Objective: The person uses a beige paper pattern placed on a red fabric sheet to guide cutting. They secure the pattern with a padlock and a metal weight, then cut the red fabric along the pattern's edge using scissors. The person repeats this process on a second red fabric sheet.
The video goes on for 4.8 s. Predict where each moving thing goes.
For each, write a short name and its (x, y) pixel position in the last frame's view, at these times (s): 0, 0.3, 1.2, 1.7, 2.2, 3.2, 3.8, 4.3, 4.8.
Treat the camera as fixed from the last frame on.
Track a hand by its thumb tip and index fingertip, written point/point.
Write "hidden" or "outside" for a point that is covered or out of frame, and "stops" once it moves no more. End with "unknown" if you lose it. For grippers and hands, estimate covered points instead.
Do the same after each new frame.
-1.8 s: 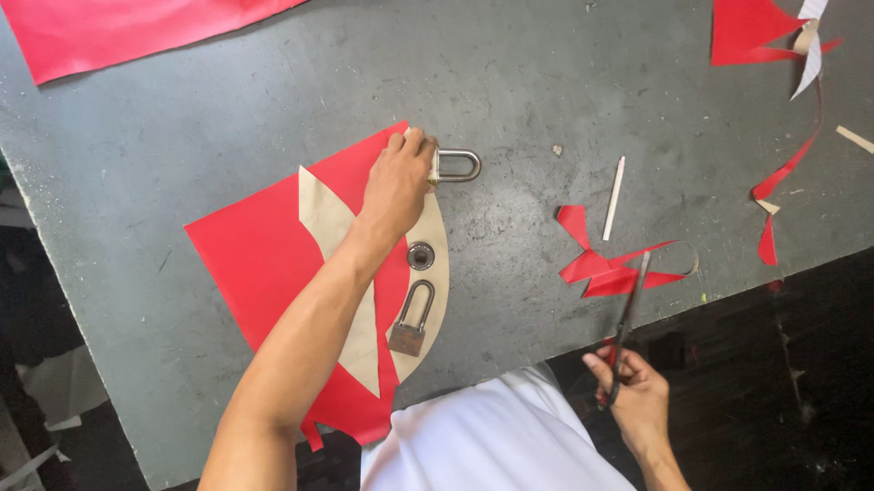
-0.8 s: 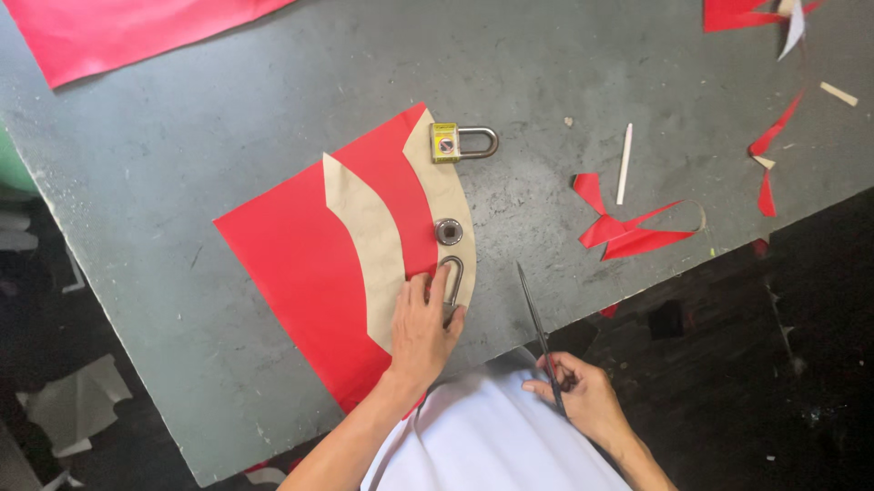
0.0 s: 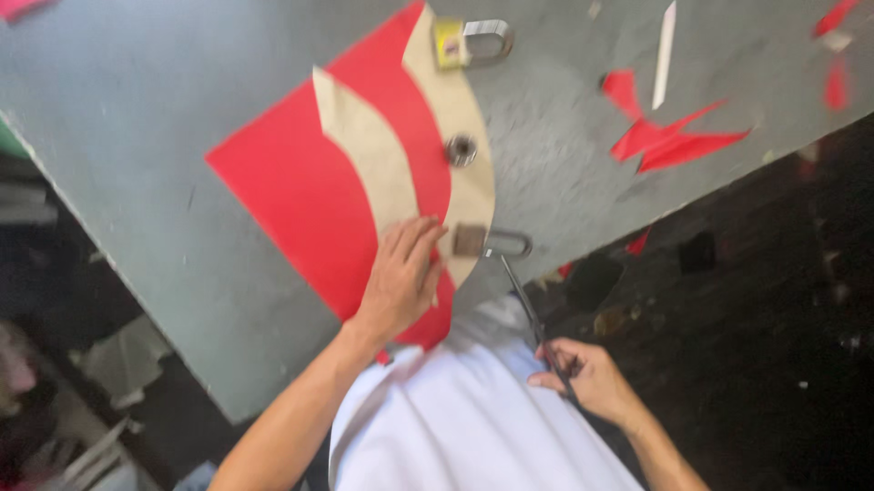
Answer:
scissors with red and black handles: (535, 325) (530, 344) (507, 338) (499, 332) (487, 319) (475, 310) (460, 304) (462, 297) (477, 301)
cylindrical metal socket weight: (460, 150) (460, 150) (460, 150) (460, 150) (460, 150) (460, 150) (484, 144) (536, 139) (536, 139)
left hand: (440, 265)/(443, 228) (431, 263)/(445, 241) (425, 279)/(456, 246) (420, 280)/(452, 239) (433, 277)/(448, 227) (464, 181)/(440, 113) (450, 173)/(485, 126) (442, 197)/(480, 177) (443, 200)/(478, 191)
right hand: (531, 384)/(538, 366) (533, 398)/(534, 380) (502, 394)/(508, 375) (490, 388)/(500, 368) (478, 375)/(487, 357) (468, 361)/(478, 348) (456, 358)/(468, 342) (452, 353)/(455, 345) (460, 355)/(468, 345)

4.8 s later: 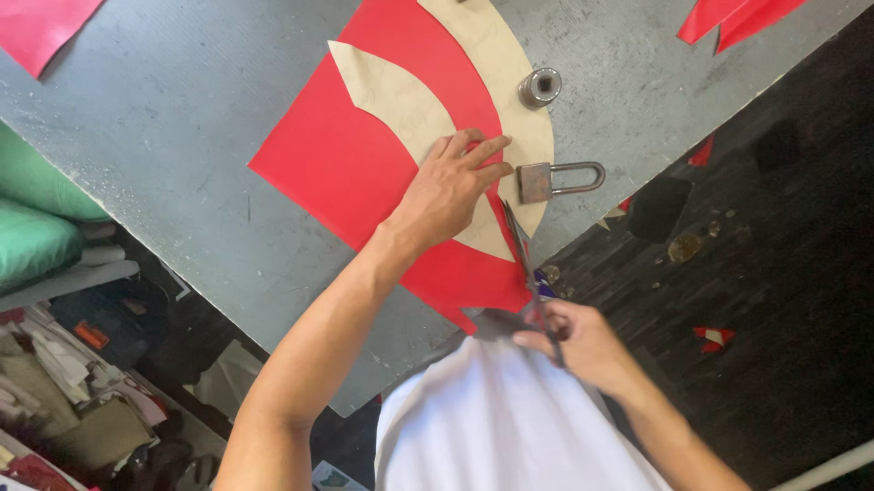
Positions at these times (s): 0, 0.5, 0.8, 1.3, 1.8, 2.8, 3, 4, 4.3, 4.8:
scissors with red and black handles: (530, 284) (551, 323) (517, 309) (496, 284) (500, 281) (499, 280) (501, 277) (527, 244) (533, 240) (542, 221)
red fabric sheet: (352, 170) (352, 170) (369, 169) (366, 178) (368, 174) (360, 202) (359, 197) (370, 202) stops
left hand: (471, 189)/(506, 170) (489, 240)/(520, 217) (466, 242)/(486, 234) (453, 210)/(490, 183) (464, 200)/(498, 170) (484, 205)/(508, 156) (484, 206)/(509, 151) (489, 206)/(509, 130) (490, 208)/(505, 108) (491, 211)/(506, 107)
right hand: (520, 342)/(529, 330) (560, 374)/(557, 361) (511, 367)/(511, 354) (467, 324)/(474, 321) (470, 319)/(474, 320) (475, 315)/(476, 316) (478, 314)/(479, 312) (511, 291)/(513, 288) (525, 287)/(526, 286) (537, 270)/(540, 269)

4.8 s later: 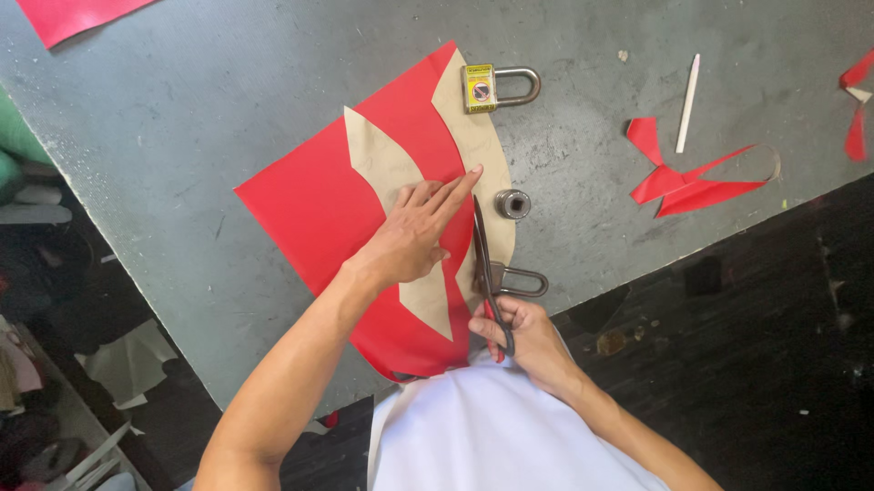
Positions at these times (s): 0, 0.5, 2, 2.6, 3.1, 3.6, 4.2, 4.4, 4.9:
scissors with red and black handles: (488, 280) (483, 284) (493, 254) (491, 231) (485, 216) (486, 205) (488, 191) (488, 189) (479, 188)
red fabric sheet: (335, 218) (326, 218) (330, 232) (319, 228) (318, 231) (319, 230) stops
left hand: (443, 260)/(474, 170) (437, 164)/(460, 142) (429, 161)/(445, 142) (424, 154)/(436, 128) (414, 138)/(440, 111) (404, 126)/(440, 109) (405, 122)/(441, 112) (404, 122)/(439, 110) (401, 119)/(435, 103)
right hand: (474, 324)/(477, 324) (470, 326)/(478, 327) (483, 302)/(490, 299) (484, 279)/(489, 274) (482, 266)/(486, 260) (486, 255)/(490, 249) (488, 242)/(495, 235) (487, 239)/(496, 234) (472, 234)/(483, 230)

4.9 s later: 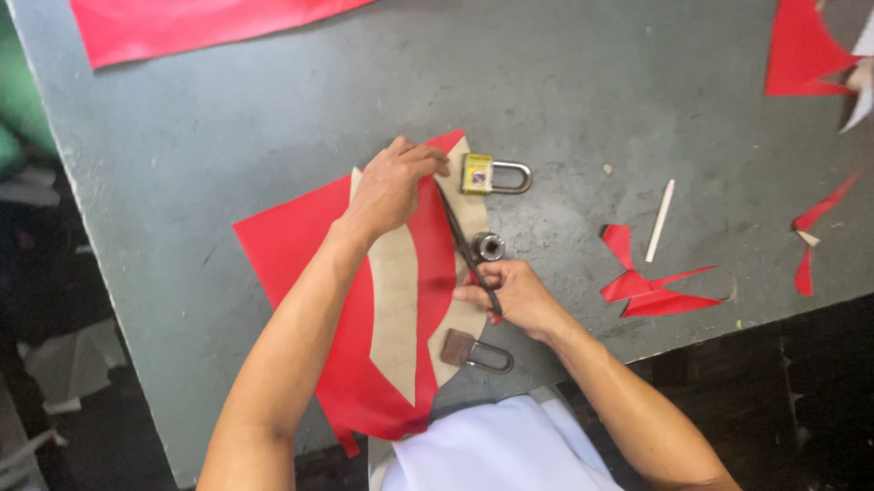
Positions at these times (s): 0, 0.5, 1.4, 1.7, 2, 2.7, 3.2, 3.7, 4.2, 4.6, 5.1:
scissors with red and black handles: (467, 254) (465, 253) (464, 234) (459, 228) (459, 220) (462, 206) (471, 193) (476, 239) (499, 263) (481, 284) (531, 217)
yellow padlock: (492, 175) (492, 175) (492, 175) (492, 175) (492, 175) (492, 175) (492, 175) (492, 175) (492, 175) (492, 175) (483, 131)
cylindrical metal socket weight: (489, 247) (489, 247) (489, 247) (489, 247) (489, 247) (489, 247) (489, 247) (489, 247) (489, 247) (489, 247) (559, 188)
curved beige pattern piece: (393, 280) (423, 263) (437, 227) (433, 220) (430, 224) (374, 271) stops
red fabric sheet: (311, 259) (346, 280) (366, 282) (371, 280) (381, 287) (381, 280) (386, 282) (319, 286) stops
left hand: (409, 181)/(442, 174) (438, 162)/(473, 154) (461, 146)/(500, 142) (467, 146)/(507, 141) (472, 156)/(510, 140) (471, 154)/(507, 93) (467, 158)/(506, 98) (341, 226)/(354, 188) (191, 442)/(198, 403) outside/(264, 474) outside
right hand: (455, 294)/(465, 293) (437, 283)/(444, 290) (427, 260)/(428, 268) (425, 255)/(427, 265) (428, 245)/(428, 257) (431, 224)/(428, 235) (446, 207)/(441, 224) (440, 274)/(444, 273) (464, 309)/(479, 304) (473, 341)/(507, 331) (518, 264)/(536, 258)

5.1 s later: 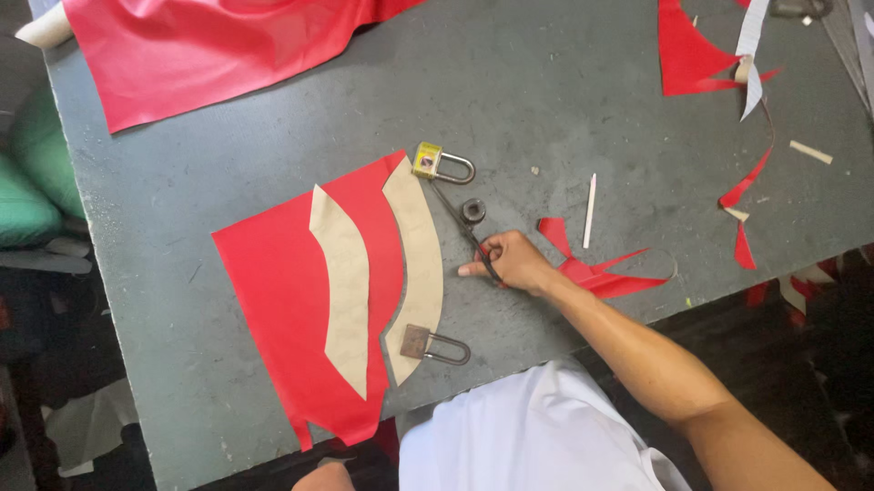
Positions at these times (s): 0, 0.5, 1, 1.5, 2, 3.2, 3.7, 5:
scissors with red and black handles: (468, 235) (523, 134) (533, 134) (524, 160) stops
yellow padlock: (440, 164) (508, 85) (406, 209) stops
rusty brown padlock: (429, 345) (429, 345) (429, 345) (462, 295) (495, 245) (495, 280) stops
cylindrical metal socket weight: (472, 211) (546, 122) (536, 135) stops
white marking pencil: (590, 210) (590, 210) (590, 210) (590, 210) (590, 210) (558, 239) (467, 351) (460, 354)
curved beige pattern with red layer: (422, 259) (422, 259) (422, 259) (422, 259) (407, 248) (425, 253) (418, 283) (425, 286)
left hand: (344, 431)/(347, 415) (400, 425)/(399, 413) (344, 375)/(350, 375) (374, 321)/(377, 315) (422, 336)/(398, 302) (366, 316)/(367, 309) (370, 352)/(352, 327) (427, 394)/(418, 335)
right hand: (462, 273)/(480, 270) (523, 180)/(546, 155) (540, 179)/(548, 150) (397, 367)/(382, 340) (485, 257)/(491, 229) (531, 230)/(536, 229) (449, 358)/(439, 344) (443, 358)/(436, 352)

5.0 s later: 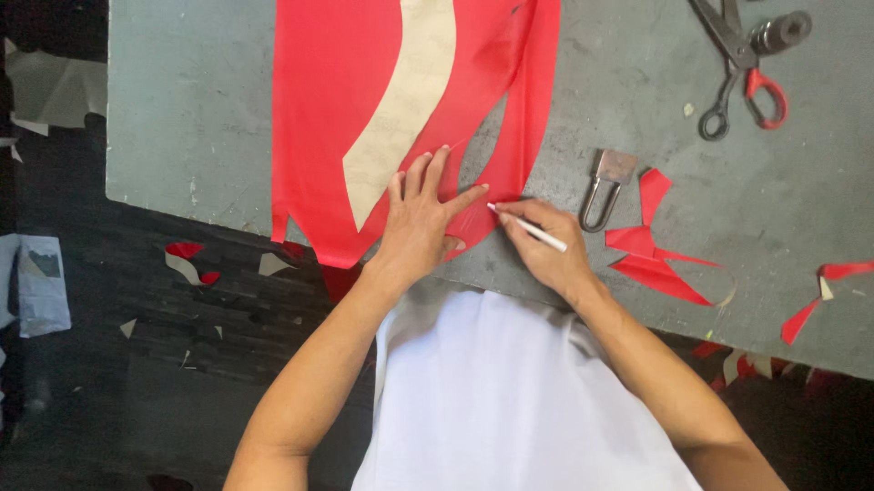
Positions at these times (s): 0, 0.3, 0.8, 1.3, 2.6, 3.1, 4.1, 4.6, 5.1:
white marking pencil: (529, 228) (565, 217) (562, 195) (569, 176) (617, 129) (575, 131) (643, 179) (844, 404) (747, 384)
curved beige pattern with red layer: (524, 130) (549, 129) (546, 110) (550, 109) (532, 109) (507, 111) (584, 127) (773, 342) hidden
left hand: (463, 247)/(489, 184) (463, 175)/(471, 125) (504, 226)/(525, 159) (503, 227)/(527, 159) (506, 121)/(509, 85) (471, 106)/(476, 73) (557, 165)/(558, 147) (604, 153)/(614, 139) (526, 140)/(530, 123)
right hand: (504, 222)/(498, 211) (534, 210)/(526, 196) (534, 196)/(529, 186) (545, 191)/(533, 183) (560, 128)/(586, 95) (524, 143)/(561, 101) (586, 183)/(640, 137) (821, 385)/(847, 379) (756, 373)/(759, 369)

